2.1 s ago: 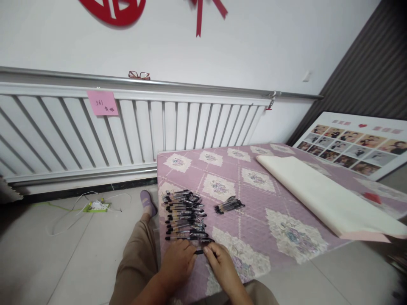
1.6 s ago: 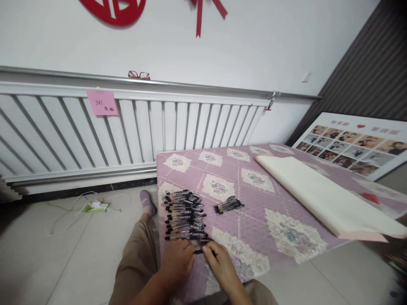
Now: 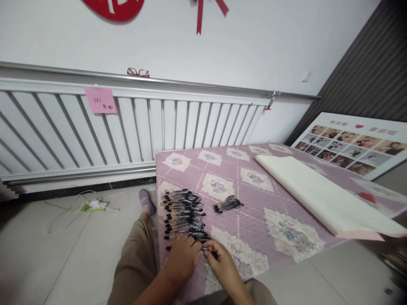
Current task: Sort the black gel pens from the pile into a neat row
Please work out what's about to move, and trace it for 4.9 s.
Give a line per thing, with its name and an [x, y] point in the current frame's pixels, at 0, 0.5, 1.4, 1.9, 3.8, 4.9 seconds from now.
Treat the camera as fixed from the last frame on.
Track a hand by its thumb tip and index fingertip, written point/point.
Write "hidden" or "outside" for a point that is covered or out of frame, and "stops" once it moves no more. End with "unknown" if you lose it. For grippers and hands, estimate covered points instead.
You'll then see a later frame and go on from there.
black gel pen: [189, 248] [184, 249] [190, 242] [190, 231] [191, 223] [191, 223]
left hand: [199, 250]/[200, 249] [194, 249]/[195, 251] [189, 244]/[191, 243] [189, 233]/[191, 234] [193, 234]/[193, 226] [189, 250]/[196, 244]
right hand: [204, 249]/[202, 248] [208, 245]/[205, 244] [209, 248]/[207, 233] [206, 236]/[202, 220] [243, 208]/[241, 200] [236, 221]/[236, 224]

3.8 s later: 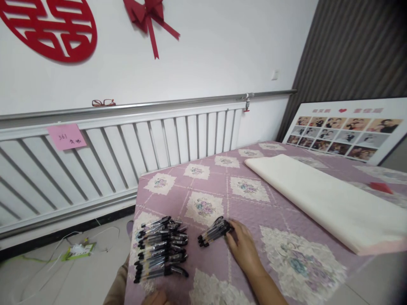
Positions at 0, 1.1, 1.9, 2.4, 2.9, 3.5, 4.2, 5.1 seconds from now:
black gel pen: hidden [212, 249] [173, 304] outside [167, 303] stops
left hand: [168, 285]/[168, 273] outside/[172, 302] outside/[173, 301] outside/[174, 303] outside/[173, 294] outside/[173, 295] outside/[170, 304] outside/[170, 303]
right hand: [229, 232]/[227, 221] [219, 256]/[220, 260] outside/[180, 297] outside [196, 286]/[195, 284] [183, 293]/[187, 299] [179, 300]/[182, 301] [181, 298]/[183, 298]

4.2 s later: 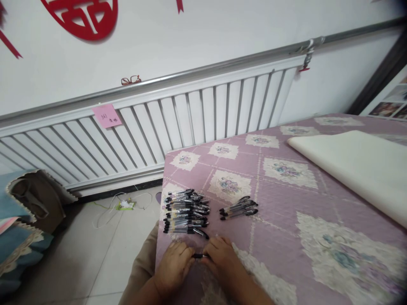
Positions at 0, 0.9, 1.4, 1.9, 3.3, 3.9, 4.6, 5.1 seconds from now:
black gel pen: [193, 256] [192, 254] [192, 254] [192, 254] [189, 251] [184, 246] stops
left hand: [191, 257]/[193, 256] [190, 257]/[194, 256] [190, 257]/[194, 254] [190, 256]/[194, 255] [189, 253]/[195, 248] [186, 248]/[190, 243] [179, 246]/[183, 236] [184, 248]/[188, 241]
right hand: [201, 256]/[204, 257] [203, 255]/[204, 255] [203, 255]/[205, 254] [203, 256]/[204, 253] [217, 248]/[210, 243] [211, 240]/[204, 238] [205, 228]/[201, 228] [252, 214]/[250, 210]

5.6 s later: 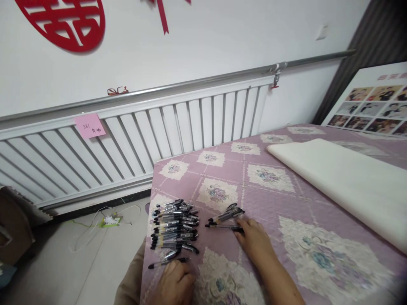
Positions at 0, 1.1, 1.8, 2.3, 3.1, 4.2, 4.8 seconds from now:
black gel pen: [225, 227] [193, 277] [186, 271] stops
left hand: [187, 280]/[194, 280] [189, 279]/[194, 271] [186, 274]/[193, 265] [186, 275]/[194, 265] [185, 276]/[194, 270] stops
right hand: [239, 231]/[236, 222] [206, 281]/[199, 275] [216, 258]/[211, 257] [206, 253]/[207, 258] [198, 267]/[198, 267] [200, 271]/[198, 262] [204, 260]/[203, 262]

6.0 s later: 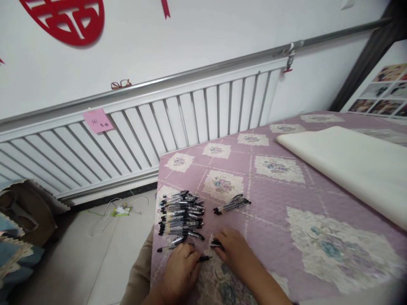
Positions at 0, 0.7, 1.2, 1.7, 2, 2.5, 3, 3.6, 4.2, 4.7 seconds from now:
black gel pen: [194, 261] [194, 259] [190, 260] [173, 256] stops
black gel pen: hidden hidden hidden hidden hidden hidden [231, 213] [229, 213] [200, 260] [199, 264]
left hand: [195, 262]/[203, 256] [194, 264]/[201, 247] [200, 264]/[207, 255] [180, 256]/[189, 248] [182, 250]/[188, 242] [198, 271]/[206, 268] [197, 269]/[206, 269] [196, 270]/[206, 265] [193, 266]/[199, 253] [195, 267]/[201, 262]
right hand: [218, 246]/[214, 244] [207, 253]/[202, 250] [214, 240]/[210, 241] [215, 241]/[211, 241] [215, 239]/[212, 242] [241, 212]/[239, 199] [242, 216]/[239, 210] [240, 220]/[235, 215] [212, 262]/[204, 260] [210, 261]/[210, 265]

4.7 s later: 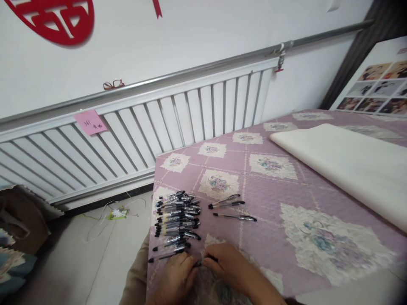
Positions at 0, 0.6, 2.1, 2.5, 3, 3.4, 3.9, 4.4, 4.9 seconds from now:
clear and black pen cap: [209, 260] [225, 238] [220, 236] stops
left hand: [192, 267]/[197, 262] [193, 264]/[198, 264] [192, 264]/[196, 266] [192, 264]/[196, 268] [192, 265]/[195, 267] [192, 264]/[196, 267] [192, 264]/[196, 267] [191, 263]/[198, 256] [195, 264]/[202, 252]
right hand: [206, 261]/[207, 265] [222, 240]/[218, 239] [205, 261]/[202, 251] [208, 256]/[207, 258] [208, 255]/[210, 260] [206, 254]/[209, 260] [207, 252]/[209, 259] [210, 245]/[210, 249] [203, 259]/[196, 258]

